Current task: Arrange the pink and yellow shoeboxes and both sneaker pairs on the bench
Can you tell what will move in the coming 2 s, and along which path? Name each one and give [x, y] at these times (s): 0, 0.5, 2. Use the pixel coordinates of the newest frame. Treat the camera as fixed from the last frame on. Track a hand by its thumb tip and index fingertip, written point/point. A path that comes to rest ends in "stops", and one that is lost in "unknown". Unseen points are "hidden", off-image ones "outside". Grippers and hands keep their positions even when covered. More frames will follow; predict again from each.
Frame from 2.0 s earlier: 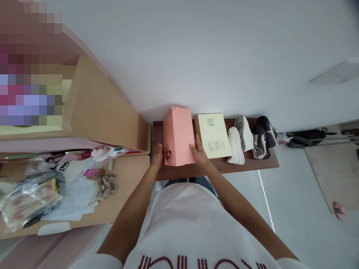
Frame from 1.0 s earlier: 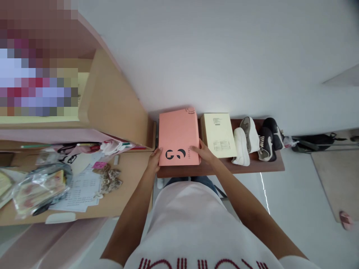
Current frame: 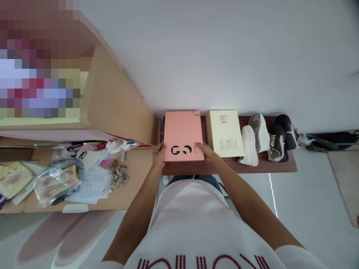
left hand: [167, 144]/[165, 141] [166, 144]/[164, 142] [218, 140]/[209, 137]
right hand: [195, 144]/[195, 142] [194, 143]/[194, 141] [236, 143]/[238, 137]

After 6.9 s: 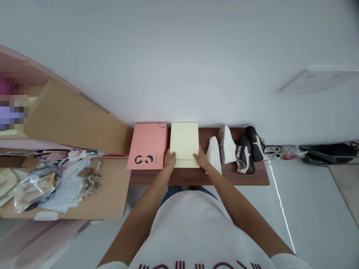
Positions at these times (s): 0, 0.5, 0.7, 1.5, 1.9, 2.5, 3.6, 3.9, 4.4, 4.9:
white sneaker: [214, 155] [214, 155] [214, 156] [213, 154] [209, 147] [208, 143] stops
black sneaker with white stripe: [245, 156] [245, 156] [245, 156] [245, 156] [245, 156] [245, 156] [245, 156] [244, 154] [245, 152] [243, 145]
left hand: [176, 152]/[170, 148] [207, 162]/[203, 153] [214, 172]/[208, 162] [217, 172]/[213, 170] [216, 164]/[214, 162] [213, 160]/[213, 160] [231, 164]/[233, 163] [241, 174]/[241, 169] [249, 169]/[245, 168] [252, 160]/[249, 159]
right hand: [192, 153]/[198, 145] [227, 153]/[228, 150] [233, 158]/[234, 154] [228, 160]/[230, 156] [226, 159]/[226, 157] [224, 160]/[224, 160] [241, 155]/[238, 154] [260, 158]/[260, 154] [259, 160]/[260, 155] [261, 161]/[259, 157]

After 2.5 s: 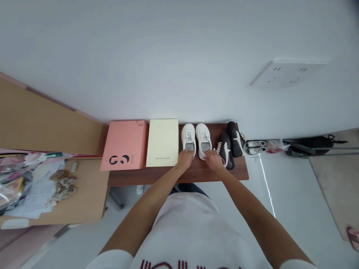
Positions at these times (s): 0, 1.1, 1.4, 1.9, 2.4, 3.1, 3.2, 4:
black sneaker with white stripe: [225, 151] [225, 151] [224, 151] [225, 149] [223, 142] stops
left hand: [193, 158]/[193, 158] [209, 162]/[212, 160] [221, 171]/[221, 166] [228, 166]/[225, 165] [230, 157]/[228, 155] [229, 152]/[227, 151] [229, 153]/[227, 151] [213, 153]/[214, 153]
right hand: [204, 157]/[204, 158] [219, 153]/[217, 151] [239, 154]/[239, 150] [239, 156]/[241, 151] [240, 157]/[239, 153] [238, 155]/[236, 153] [237, 155]/[236, 153] [226, 150]/[224, 148]

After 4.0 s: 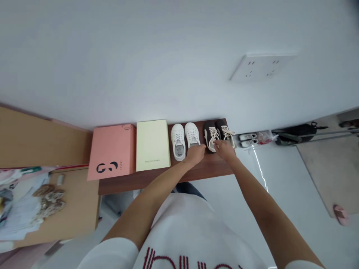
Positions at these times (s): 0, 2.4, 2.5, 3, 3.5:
white sneaker: [178, 142] [185, 154] [183, 150] stops
black sneaker with white stripe: [211, 137] [211, 137] [211, 137] [213, 136] [216, 148]
left hand: [203, 151]/[204, 150] [185, 171]/[185, 161] [199, 169]/[203, 158] [217, 153]/[220, 151] [195, 169]/[191, 156]
right hand: [215, 147]/[213, 145] [223, 147]/[224, 144] [225, 145]/[227, 145] unknown

